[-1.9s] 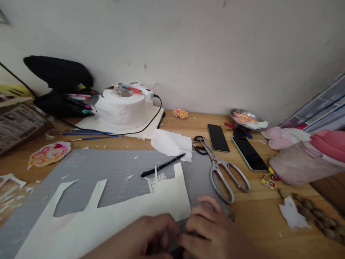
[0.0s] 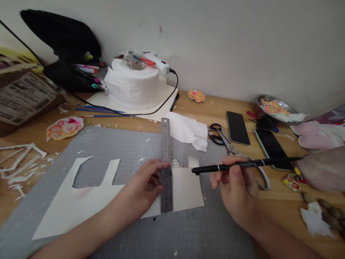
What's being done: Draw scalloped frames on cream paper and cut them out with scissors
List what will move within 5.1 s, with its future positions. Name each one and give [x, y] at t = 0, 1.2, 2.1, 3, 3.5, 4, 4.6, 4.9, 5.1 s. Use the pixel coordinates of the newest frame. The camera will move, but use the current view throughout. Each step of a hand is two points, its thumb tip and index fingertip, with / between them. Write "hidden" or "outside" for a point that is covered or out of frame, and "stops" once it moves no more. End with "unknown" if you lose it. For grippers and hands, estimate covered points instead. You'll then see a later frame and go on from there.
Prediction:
black marker pen: [245, 164] [215, 187] [208, 185] [204, 171] [199, 184] [205, 161] [208, 154] [209, 155] [208, 168]
right hand: [234, 166]/[225, 165] [198, 182]/[199, 177] [191, 204]/[191, 201] [196, 171]/[198, 187] [188, 182]/[186, 163] [203, 167]/[198, 170] [208, 152]/[206, 162] [211, 158]/[205, 166] [192, 185]/[190, 187]

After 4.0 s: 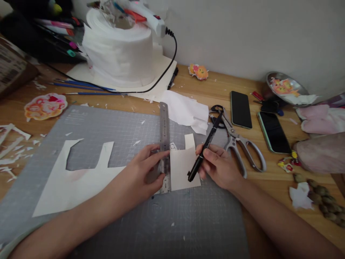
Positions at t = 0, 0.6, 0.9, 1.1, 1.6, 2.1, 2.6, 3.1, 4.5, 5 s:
black marker pen: [206, 146] [209, 138] [212, 139] [209, 154] [200, 179] [199, 179] [199, 177] [199, 174] [201, 170] [206, 152]
right hand: [203, 151]/[196, 154] [209, 136]/[206, 146] [212, 142]/[204, 150] [190, 169]/[188, 170] [181, 190]/[178, 190] [180, 191]/[176, 191] [181, 189]/[177, 188] [179, 185]/[176, 184] [179, 174]/[176, 173] [186, 159]/[185, 158]

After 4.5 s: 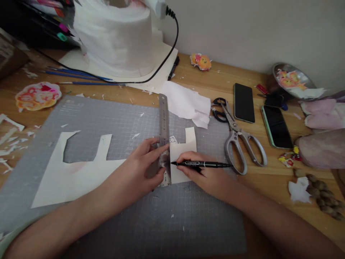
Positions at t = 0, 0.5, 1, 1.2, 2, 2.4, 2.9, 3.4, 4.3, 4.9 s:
steel ruler: [164, 139] [164, 138] [164, 137] [160, 131] [162, 116] [195, 153] [197, 164] [197, 147] [206, 154] [208, 154]
black marker pen: [202, 164] [207, 145] [205, 142] [206, 142] [222, 151] [213, 189] [193, 178] [211, 157] [214, 159] [216, 151]
left hand: [163, 166]/[171, 145] [162, 164]/[169, 147] [159, 162]/[167, 145] [156, 157]/[162, 137] [156, 158]/[164, 131] [160, 161]/[172, 167] [163, 159]/[173, 159] [163, 164]/[169, 144] [162, 162]/[175, 155] [164, 166]/[176, 156]
right hand: [179, 167]/[176, 167] [187, 153]/[186, 152] [191, 150]/[191, 149] [190, 149]/[190, 150] [197, 149]/[189, 144] [196, 174]/[184, 167] [180, 173]/[176, 161] [198, 153]/[195, 145] [195, 152]/[201, 147] [204, 136]/[206, 135]

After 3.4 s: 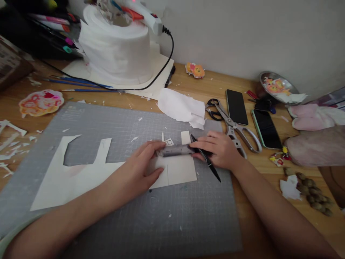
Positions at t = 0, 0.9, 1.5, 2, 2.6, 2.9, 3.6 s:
steel ruler: [192, 148] [201, 154] stops
black marker pen: [205, 157] [208, 158] [210, 151] [212, 150] [203, 182] [198, 181] [197, 181]
left hand: [161, 165]/[166, 145] [160, 163]/[172, 156] [162, 166]/[173, 157] stops
right hand: [193, 154]/[190, 147] [190, 152]/[196, 148] [199, 137]/[200, 136] [202, 136]/[202, 134] [183, 177]/[182, 175] [178, 174]/[178, 174] [179, 173]/[178, 175]

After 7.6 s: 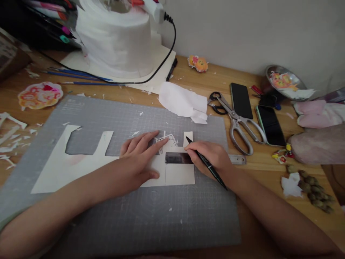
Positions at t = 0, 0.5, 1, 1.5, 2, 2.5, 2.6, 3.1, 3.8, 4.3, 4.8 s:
black marker pen: [206, 163] [203, 159] [203, 160] [204, 157] [202, 158] [214, 162] [210, 162] [199, 165] stops
left hand: [152, 166]/[167, 140] [155, 166]/[172, 149] [154, 165]/[174, 154] [154, 165]/[173, 154] [154, 166]/[173, 154] [155, 167]/[174, 154] [155, 167]/[174, 154] [154, 163]/[173, 154] [153, 163]/[173, 154] [154, 162]/[173, 154] [156, 163]/[176, 157]
right hand: [190, 153]/[184, 152] [187, 151]/[182, 153] [187, 150]/[183, 153] [190, 147]/[186, 147] [187, 149]/[185, 146] [190, 161]/[181, 162] [187, 165]/[180, 164] [182, 170]/[179, 167] stops

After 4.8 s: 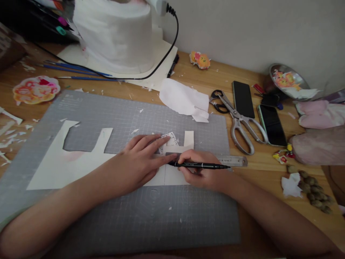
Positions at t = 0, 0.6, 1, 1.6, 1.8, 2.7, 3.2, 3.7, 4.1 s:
steel ruler: [205, 160] [205, 159] [206, 160] [206, 160] [206, 160] [200, 164] [199, 162] [201, 162] [207, 192]
black marker pen: [200, 165] [206, 164] [209, 158] [210, 155] [209, 154] [213, 143] [210, 144] [212, 141] [217, 143]
left hand: [156, 162]/[176, 156] [154, 162]/[174, 157] [155, 161]/[174, 157] [154, 161]/[174, 157] [154, 162]/[174, 157] [165, 161]/[171, 157] [162, 162]/[170, 161] [155, 163]/[167, 166] [174, 244]/[166, 229]
right hand: [183, 169]/[179, 166] [191, 170]/[189, 167] [193, 168]/[192, 164] [193, 166]/[193, 163] [192, 166]/[193, 162] [202, 148]/[202, 147] [201, 147]/[201, 147] [206, 145]/[205, 144] [208, 148]/[207, 146]

